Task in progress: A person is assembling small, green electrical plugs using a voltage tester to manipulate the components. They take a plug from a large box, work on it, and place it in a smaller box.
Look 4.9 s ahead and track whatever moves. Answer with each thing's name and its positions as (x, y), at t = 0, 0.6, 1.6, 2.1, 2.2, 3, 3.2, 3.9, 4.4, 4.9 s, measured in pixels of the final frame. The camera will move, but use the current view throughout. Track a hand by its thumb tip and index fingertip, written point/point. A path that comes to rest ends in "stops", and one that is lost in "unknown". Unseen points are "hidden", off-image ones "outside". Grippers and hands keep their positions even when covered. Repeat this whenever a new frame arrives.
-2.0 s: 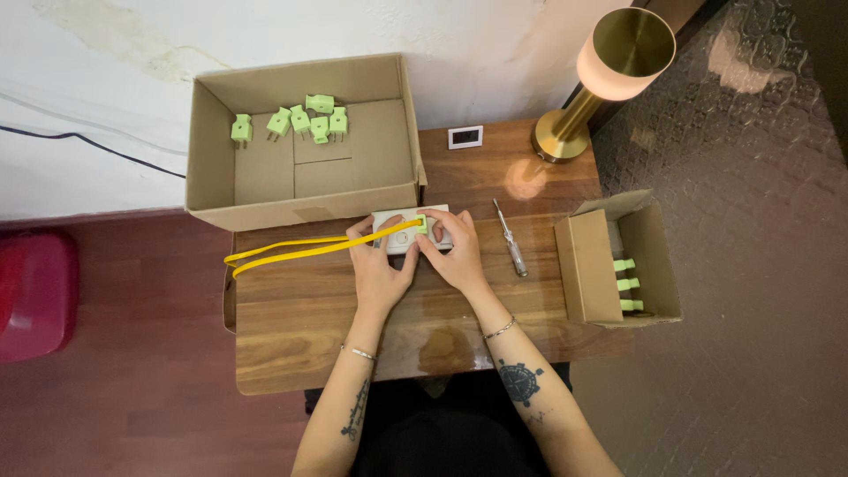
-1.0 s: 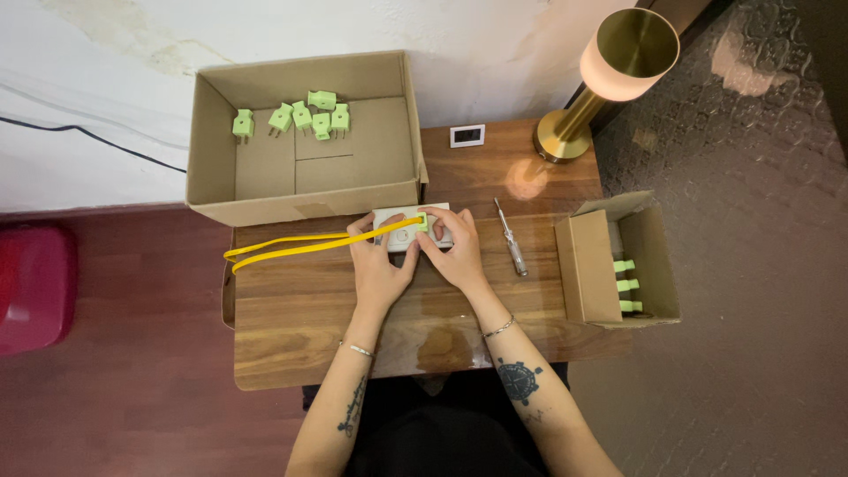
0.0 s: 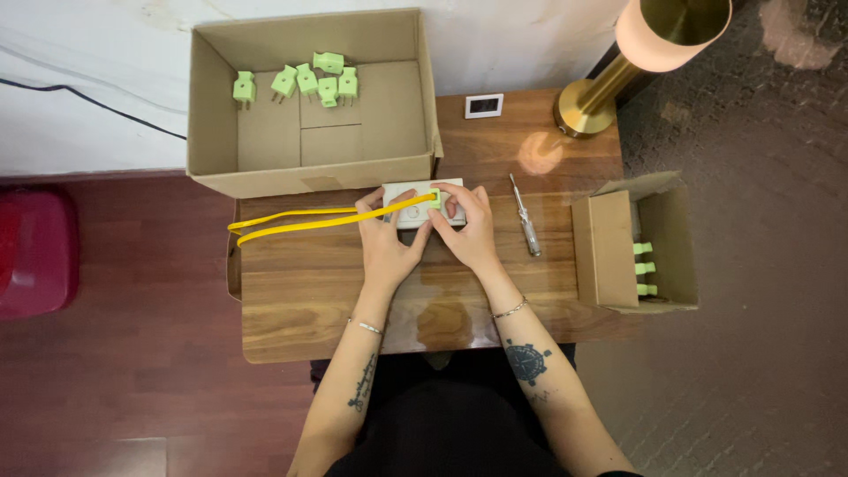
left hand: (431, 224)/(413, 192) (432, 223)/(413, 191) (431, 220)/(415, 193) (430, 219)/(415, 194) (430, 219)/(415, 194) (428, 219)/(419, 193) (409, 210)/(402, 189) (413, 206)/(397, 195) stops

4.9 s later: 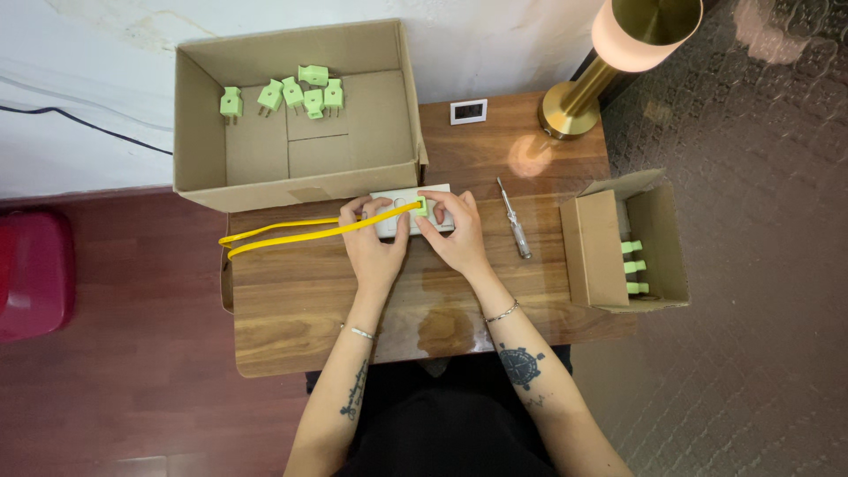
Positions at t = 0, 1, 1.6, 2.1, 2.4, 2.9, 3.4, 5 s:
green plug on yellow cord: (420, 207) (421, 205) (421, 205) (421, 205) (421, 205) (429, 202) (443, 224) (471, 262)
left hand: (406, 216)/(389, 204) (421, 226)/(400, 196) (421, 226)/(400, 196) (424, 228)/(401, 196) (423, 228)/(400, 196) (424, 228)/(400, 197) (435, 259)/(433, 259) (471, 276)/(466, 254)
right hand: (415, 221)/(419, 193) (417, 218)/(419, 190) (418, 216)/(415, 189) (417, 214)/(415, 192) (418, 213)/(416, 195) (428, 206)/(425, 192) (437, 231)/(438, 210) unknown

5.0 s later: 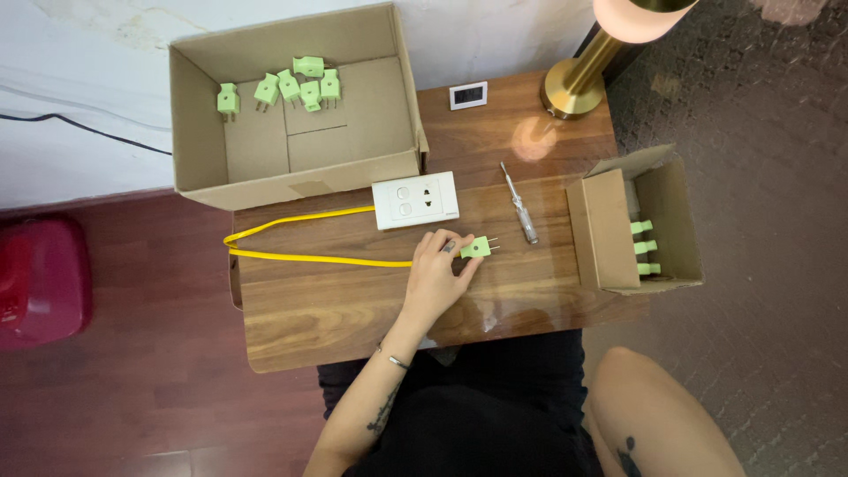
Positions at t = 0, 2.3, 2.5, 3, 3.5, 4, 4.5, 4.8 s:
clear voltage tester screwdriver: (519, 205) (519, 205) (518, 202) (519, 208) (507, 232) (498, 230) (488, 233) (476, 236)

